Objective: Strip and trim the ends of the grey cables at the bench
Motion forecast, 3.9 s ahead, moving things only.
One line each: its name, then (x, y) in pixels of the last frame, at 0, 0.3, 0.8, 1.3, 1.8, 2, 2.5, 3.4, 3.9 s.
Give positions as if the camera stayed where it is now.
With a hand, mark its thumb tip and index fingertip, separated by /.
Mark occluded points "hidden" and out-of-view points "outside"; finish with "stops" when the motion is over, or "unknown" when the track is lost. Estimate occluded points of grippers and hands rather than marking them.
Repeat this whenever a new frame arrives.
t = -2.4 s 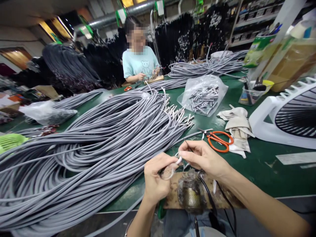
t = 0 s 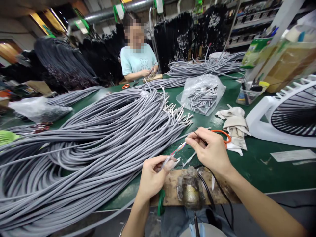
grey cable: (168, 161) (156, 157) (167, 160) (183, 169) (172, 160) (172, 157) (162, 170) (162, 162) (166, 157)
orange-handled scissors: (221, 136) (221, 136) (221, 136) (221, 136) (221, 136) (212, 138) (194, 176) (198, 144) (202, 144)
left hand: (174, 162)/(176, 162) (161, 156)/(166, 159) (174, 162)/(177, 160) (179, 171)/(186, 168) (172, 164)/(174, 156) (170, 163)/(175, 153) (162, 176)/(165, 183) (164, 160)/(169, 159) (167, 157)/(170, 161)
right hand: (187, 138)/(189, 143) (179, 155)/(183, 160) (185, 146)/(182, 150) (185, 134)/(188, 139) (208, 144)/(204, 142) (220, 139)/(215, 138) (192, 166)/(193, 165) (197, 141)/(199, 143) (172, 154)/(169, 158)

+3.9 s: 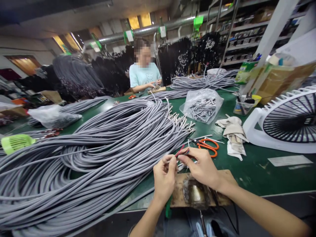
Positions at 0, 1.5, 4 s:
grey cable: (174, 158) (166, 159) hidden
orange-handled scissors: (205, 146) (201, 162) (224, 143)
left hand: (175, 158)/(177, 162) (167, 164)/(169, 169) (86, 178)/(87, 175)
right hand: (180, 155)/(177, 159) (199, 163)/(197, 157) unknown

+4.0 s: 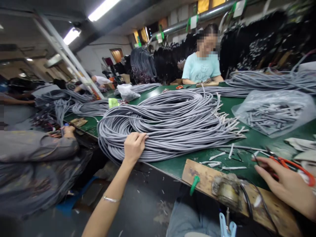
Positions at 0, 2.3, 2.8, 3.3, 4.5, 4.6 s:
grey cable: hidden (243, 167) (249, 171) (260, 157) (244, 144) (243, 144)

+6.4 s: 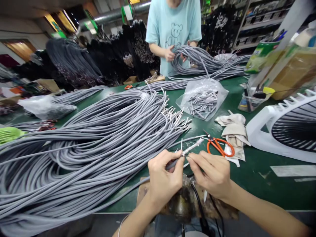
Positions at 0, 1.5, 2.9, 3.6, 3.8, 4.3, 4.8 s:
grey cable: (182, 155) (177, 149) (180, 155) (181, 154) (182, 154) (181, 155) (177, 154)
left hand: (182, 159)/(184, 156) (180, 152)/(181, 150) (182, 157)/(183, 156) (182, 160)/(183, 157) (182, 158)/(184, 156) (181, 159)/(183, 155) (176, 157)/(179, 154)
right hand: (190, 159)/(188, 159) (194, 154)/(192, 159) (189, 159)/(187, 160) (190, 155)/(189, 159) (190, 159)/(188, 161) (190, 160)/(187, 161) (184, 161)/(181, 161)

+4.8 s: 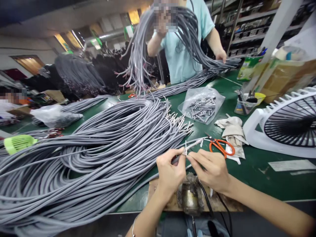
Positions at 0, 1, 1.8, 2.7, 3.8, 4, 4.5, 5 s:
grey cable: (184, 152) (185, 150) (187, 152) (180, 146) (184, 151) (185, 152) (185, 153) (182, 148)
thin dark pick tool: hidden (201, 140) (203, 133) hidden hidden hidden hidden hidden
left hand: (183, 155)/(185, 152) (184, 154)/(187, 152) (196, 166)/(192, 154) (181, 150)/(182, 149) (186, 154)/(186, 152) (186, 156)/(187, 154) (186, 155)/(187, 155) (183, 152)/(183, 154)
right hand: (191, 157)/(188, 158) (191, 138)/(196, 148) (197, 133)/(203, 145) (193, 153)/(190, 150) (191, 150)/(189, 157) (193, 152)/(190, 157) (193, 153)/(190, 156) (193, 150)/(191, 152)

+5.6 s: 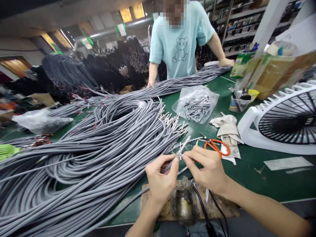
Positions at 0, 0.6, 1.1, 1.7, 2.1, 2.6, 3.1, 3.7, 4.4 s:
grey cable: (177, 155) (178, 156) (178, 154) (174, 159) (172, 151) (178, 156) (173, 151) (178, 156) (174, 154)
left hand: (177, 160)/(178, 159) (179, 161)/(181, 160) (180, 158)/(180, 159) (165, 158)/(170, 163) (177, 155)/(175, 153) (178, 159)/(178, 156) (175, 155)/(176, 153) (177, 157)/(181, 158) (175, 155)/(178, 162)
right hand: (185, 157)/(183, 159) (186, 158)/(184, 162) (191, 143)/(193, 142) (188, 141)/(196, 153) (192, 151)/(188, 150) (187, 159)/(183, 163) (189, 150)/(185, 150) (186, 159)/(182, 162) (186, 154)/(182, 155)

